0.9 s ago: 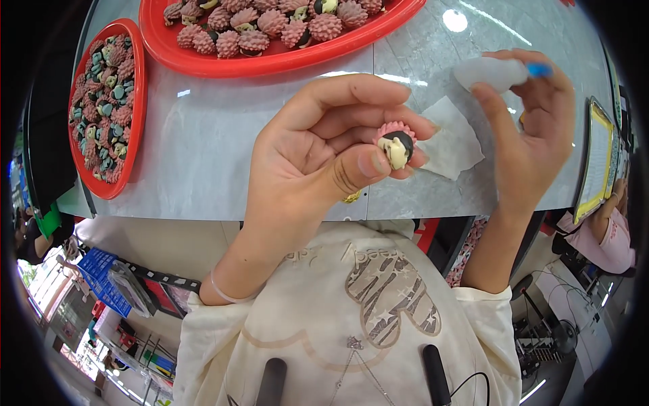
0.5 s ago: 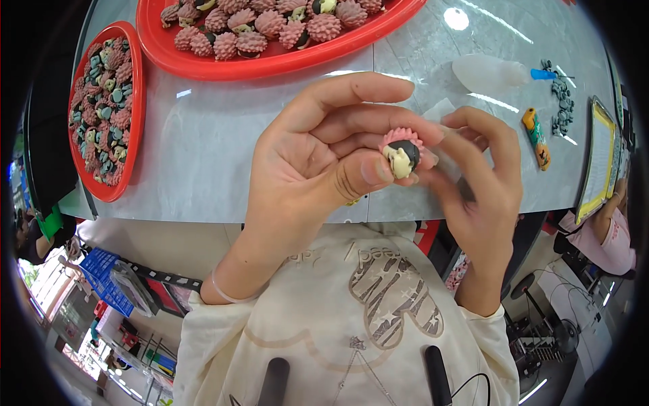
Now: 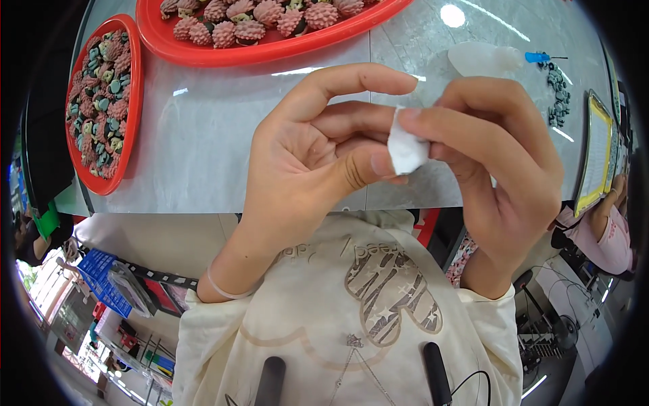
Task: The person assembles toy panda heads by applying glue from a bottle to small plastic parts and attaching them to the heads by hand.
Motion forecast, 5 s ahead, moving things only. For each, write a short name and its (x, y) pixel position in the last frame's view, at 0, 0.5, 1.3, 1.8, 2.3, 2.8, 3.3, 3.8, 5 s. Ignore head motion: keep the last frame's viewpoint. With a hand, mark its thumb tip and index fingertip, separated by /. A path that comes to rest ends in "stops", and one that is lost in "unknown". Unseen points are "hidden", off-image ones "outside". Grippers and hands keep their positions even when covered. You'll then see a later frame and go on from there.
white tissue: (408, 145) (437, 136) (467, 115) (454, 126) stops
pink toy head with cream face: (401, 133) (402, 133) (363, 122) (354, 118) (385, 132) (412, 156) (414, 159) (369, 143) hidden
small blue-grey toy body: hidden hidden hidden hidden (554, 160) (484, 167) (440, 167) (396, 151) hidden
left hand: (408, 158)/(379, 67) (408, 146)/(388, 72) (346, 130)/(352, 87) (326, 120)/(351, 76) (349, 131)/(373, 90) (407, 170)/(406, 107) (418, 185)/(407, 128) (380, 170)/(378, 87) outside
right hand: (444, 150)/(439, 118) (474, 146)/(476, 120) (475, 149)/(476, 111) (554, 116)/(559, 105) (567, 178)/(553, 137) (499, 185)/(504, 133) (428, 173)/(448, 144) (426, 249)/(461, 153) (490, 85)/(491, 51)

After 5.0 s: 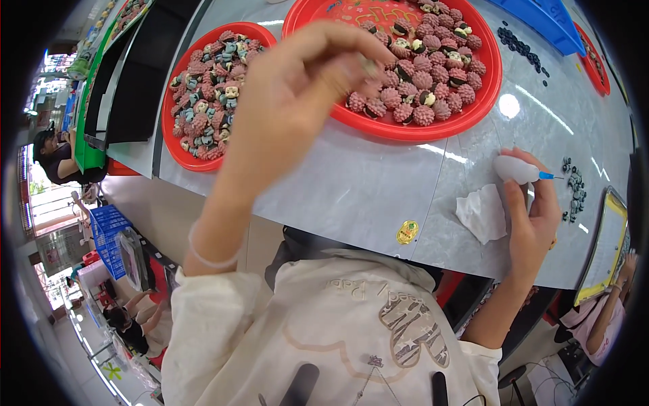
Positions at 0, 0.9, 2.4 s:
clear glue bottle with blue nozzle: (518, 170) (535, 229) (529, 174)
pink toy head with cream face: (369, 70) (452, 217) (447, 211)
left hand: (367, 70)/(373, 61) (454, 227)/(454, 193) (445, 215)/(438, 187)
right hand: (517, 183)/(523, 157) (556, 252)/(552, 203) (564, 219)/(571, 208)

